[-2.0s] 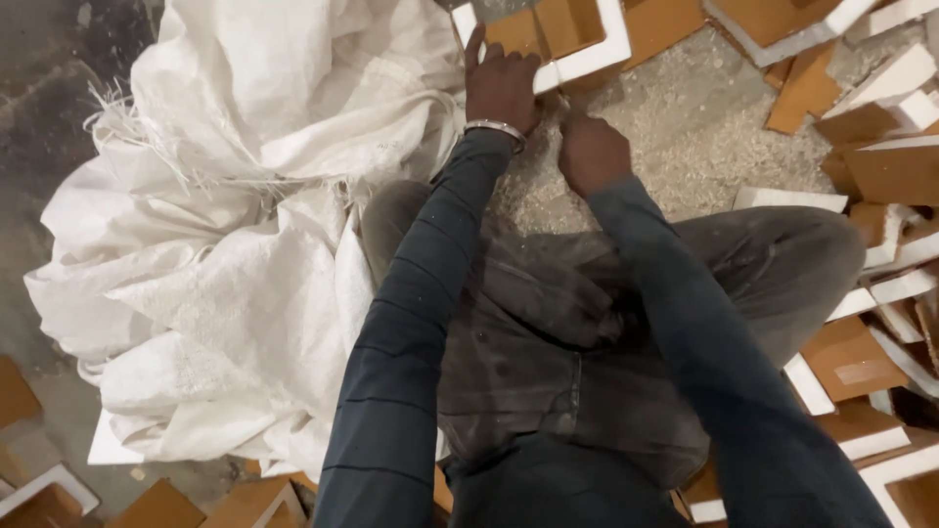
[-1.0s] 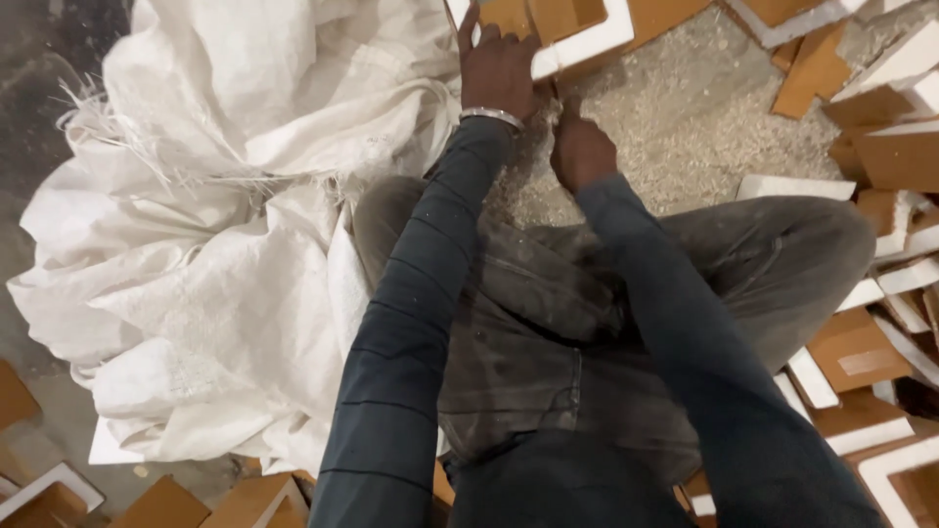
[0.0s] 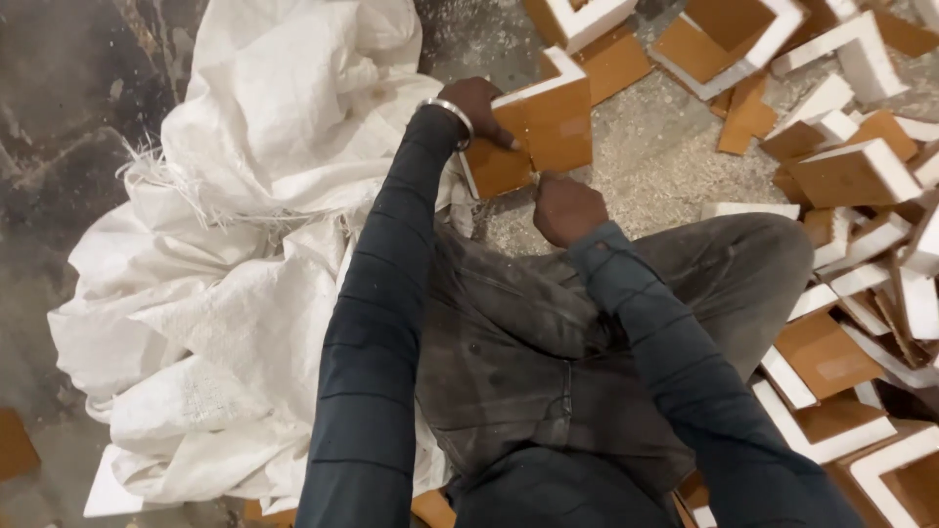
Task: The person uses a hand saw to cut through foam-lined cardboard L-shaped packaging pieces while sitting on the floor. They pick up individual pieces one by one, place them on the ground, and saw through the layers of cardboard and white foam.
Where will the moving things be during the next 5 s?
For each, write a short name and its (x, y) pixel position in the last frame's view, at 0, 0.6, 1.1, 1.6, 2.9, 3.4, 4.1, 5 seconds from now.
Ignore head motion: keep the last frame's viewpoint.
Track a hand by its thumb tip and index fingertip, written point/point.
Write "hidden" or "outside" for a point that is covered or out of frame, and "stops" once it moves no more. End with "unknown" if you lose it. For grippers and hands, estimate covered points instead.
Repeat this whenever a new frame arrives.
hand saw with pale yellow handle: (537, 179) (531, 171) (540, 192) (544, 188) (534, 161) (536, 162) (541, 186) (552, 195)
plain foam-lined cardboard piece: (525, 132) (522, 127) (517, 110) (519, 99) (521, 97) (522, 100) (522, 107) (519, 107)
left hand: (513, 149)/(498, 105) (530, 156)/(528, 90) (507, 159)/(519, 56) (514, 143)/(521, 52) (515, 147)/(518, 40) (516, 152)/(517, 46) (513, 154)/(515, 55) (517, 138)/(556, 100)
right hand: (544, 197)/(552, 189) (526, 187)/(542, 189) (545, 221)/(559, 203) (546, 220)/(559, 209) (534, 187)/(542, 174) (538, 191)/(545, 173) (541, 217)/(553, 204) (557, 219)/(562, 219)

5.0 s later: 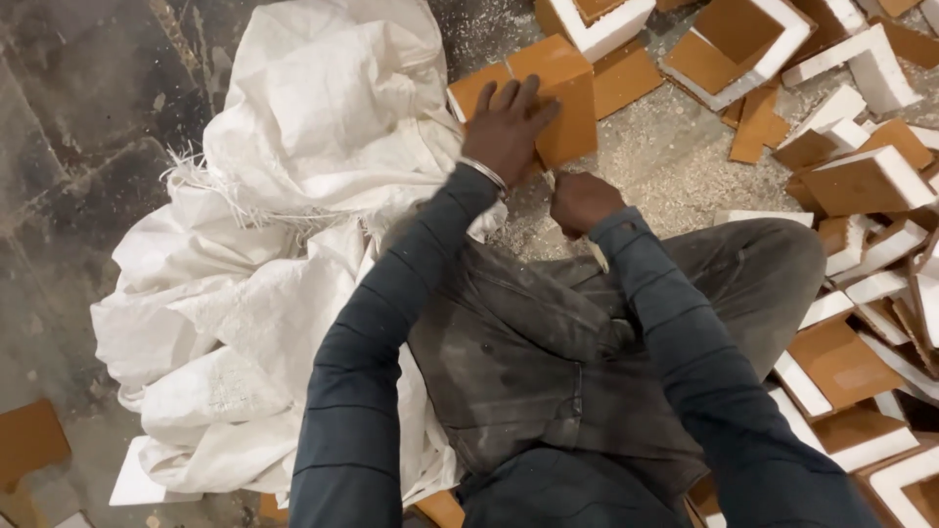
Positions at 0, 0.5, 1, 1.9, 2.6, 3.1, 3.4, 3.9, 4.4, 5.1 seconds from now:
hand saw with pale yellow handle: (553, 182) (545, 177) (537, 164) (540, 183) (546, 243) (565, 251) stops
plain foam-lined cardboard piece: (524, 106) (515, 103) (518, 99) (512, 96) (466, 116) (428, 128) (423, 116) (423, 111) (465, 17) outside
foam-lined cardboard corner half: hidden hidden hidden hidden (549, 102) (555, 86) (550, 129) outside (620, 15) (620, 15)
left hand: (522, 135)/(558, 97) (508, 138)/(539, 79) (517, 138)/(541, 78) (506, 134)/(531, 68) (492, 139)/(506, 66) (466, 154)/(435, 88) (464, 148)/(423, 77) (447, 141)/(396, 91) (427, 56)/(400, 41) (516, 53)/(504, 41)
right hand: (561, 212)/(566, 213) (553, 206)/(564, 202) (543, 190)/(548, 181) (542, 207)/(555, 200) (557, 259)/(562, 251) (555, 154)/(574, 97) (589, 128)/(610, 93) (628, 80)/(657, 56) (627, 188)/(644, 154) (615, 202)/(619, 176)

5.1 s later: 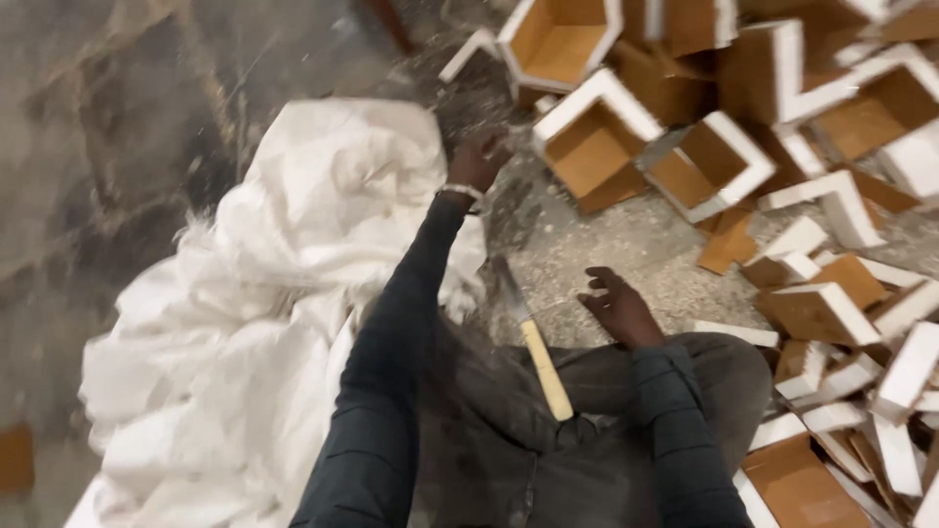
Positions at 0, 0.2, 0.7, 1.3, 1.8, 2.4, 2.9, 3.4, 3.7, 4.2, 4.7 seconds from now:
printed foam-lined cardboard piece: hidden hidden hidden hidden hidden hidden hidden hidden hidden (290, 409) (278, 444)
white woven sack: (330, 198) (330, 198) (338, 207) (293, 243) (284, 283) (371, 240) (344, 249) (339, 280) (315, 275) (285, 276) (240, 329)
left hand: (506, 149)/(499, 136) (392, 223)/(393, 209) (314, 256)/(302, 256) (350, 273)/(341, 240) (422, 275)/(427, 254) (648, 379)/(676, 359) (531, 397)/(552, 372) (385, 285)/(386, 258) (326, 319)/(321, 294) (233, 447)/(226, 405) (216, 445)/(243, 420)
right hand: (580, 298)/(588, 273) (576, 292)/(584, 268) (568, 301)/(577, 280) (367, 243)/(350, 215) (376, 405)/(342, 388) (421, 388)/(414, 354) (376, 415)/(367, 382) (369, 427)/(358, 383) (363, 341)/(354, 314) (357, 214)/(355, 207) (251, 422)/(248, 382)

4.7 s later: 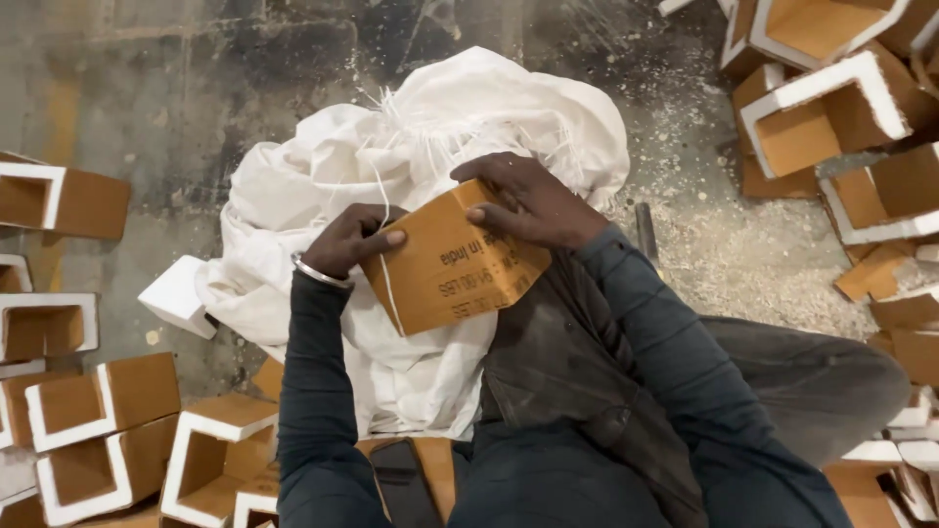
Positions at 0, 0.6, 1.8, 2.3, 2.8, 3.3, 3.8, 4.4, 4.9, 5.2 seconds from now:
hand saw with pale yellow handle: (646, 235) (646, 235) (646, 235) (646, 235) (646, 235) (678, 268) (738, 262) (695, 175) (673, 168) (672, 170)
printed foam-lined cardboard piece: (455, 257) (619, 224) (744, 299) (728, 279) (708, 338) (648, 106) (663, 91) (664, 120) stops
white woven sack: (491, 129) (460, 122) (339, 173) (340, 135) stops
left hand: (398, 234)/(412, 228) (381, 235)/(382, 220) (430, 232)/(415, 213) (482, 220)/(473, 190) (655, 301)/(685, 241) (605, 152)/(589, 115) (638, 116)/(640, 84) (641, 154)/(644, 132) (631, 149)/(642, 135) (633, 149)/(643, 134)
right hand: (468, 218)/(461, 186) (754, 174)/(670, 173) (884, 327)/(842, 294) (874, 292)/(821, 259) (916, 317)/(796, 290) (681, 278)/(703, 260) (728, 279)/(731, 271) (682, 207)/(695, 193) (662, 206)/(684, 180) (661, 211)/(686, 182)

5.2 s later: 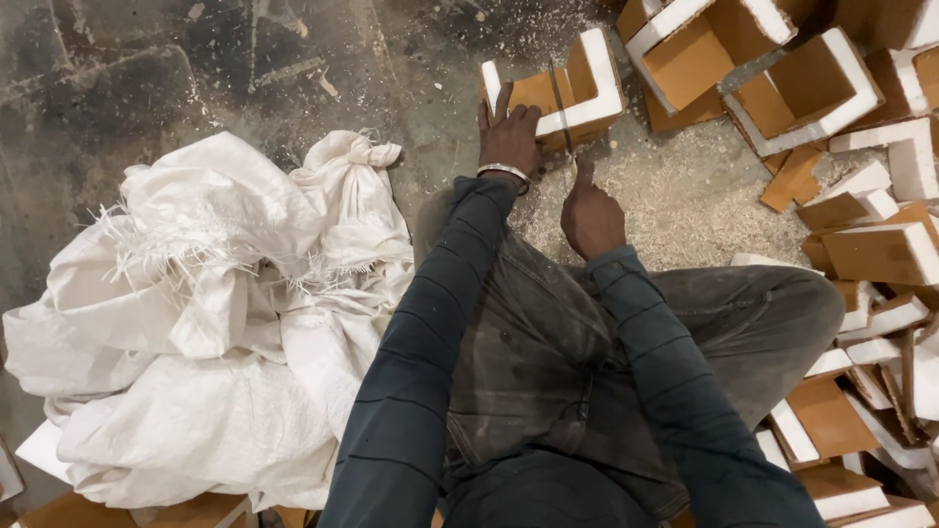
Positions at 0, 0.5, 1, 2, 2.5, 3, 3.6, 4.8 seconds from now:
hand saw with pale yellow handle: (572, 154) (574, 149) (573, 150) (573, 148) (569, 132) (568, 146) (568, 142) (564, 168)
left hand: (529, 135)/(534, 116) (530, 136)/(537, 115) (531, 135)/(536, 116) (534, 130)/(540, 123) (541, 127)/(544, 128) (554, 139)/(545, 126) stops
right hand: (575, 194)/(591, 156) (575, 181)/(590, 150) (574, 182)/(591, 151) (574, 192)/(589, 162) (574, 178)/(581, 157) (573, 184)/(578, 167) (571, 181)/(571, 164) (563, 187)/(579, 170)

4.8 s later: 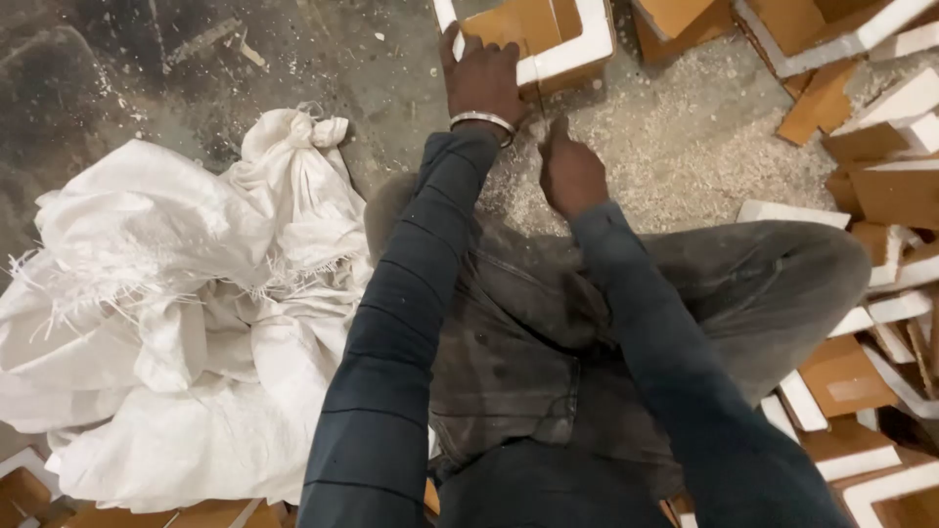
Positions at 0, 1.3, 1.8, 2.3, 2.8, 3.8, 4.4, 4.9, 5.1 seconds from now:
hand saw with pale yellow handle: (544, 117) (544, 141) (538, 136) (560, 155) (556, 159) (557, 151) (557, 160) (550, 128) (564, 170)
printed foam-lined cardboard piece: (525, 37) (535, 98) (530, 91) (536, 78) (537, 94) (543, 76) (545, 96) (536, 55) (540, 64)
left hand: (523, 88)/(511, 57) (512, 126)/(498, 87) (540, 126)/(534, 58) (527, 146)/(539, 38) (533, 133)/(537, 32) (532, 116)/(542, 13) (534, 155)/(536, 25) (536, 98)/(577, 44) (531, 113)/(582, 46)
right hand: (545, 142)/(562, 116) (549, 161)/(556, 147) (533, 159)/(549, 156) (566, 202)/(571, 183) (564, 185)/(573, 167) (569, 187)/(575, 169) (561, 183)/(566, 167) (558, 165)/(566, 145) (576, 214)/(585, 181)

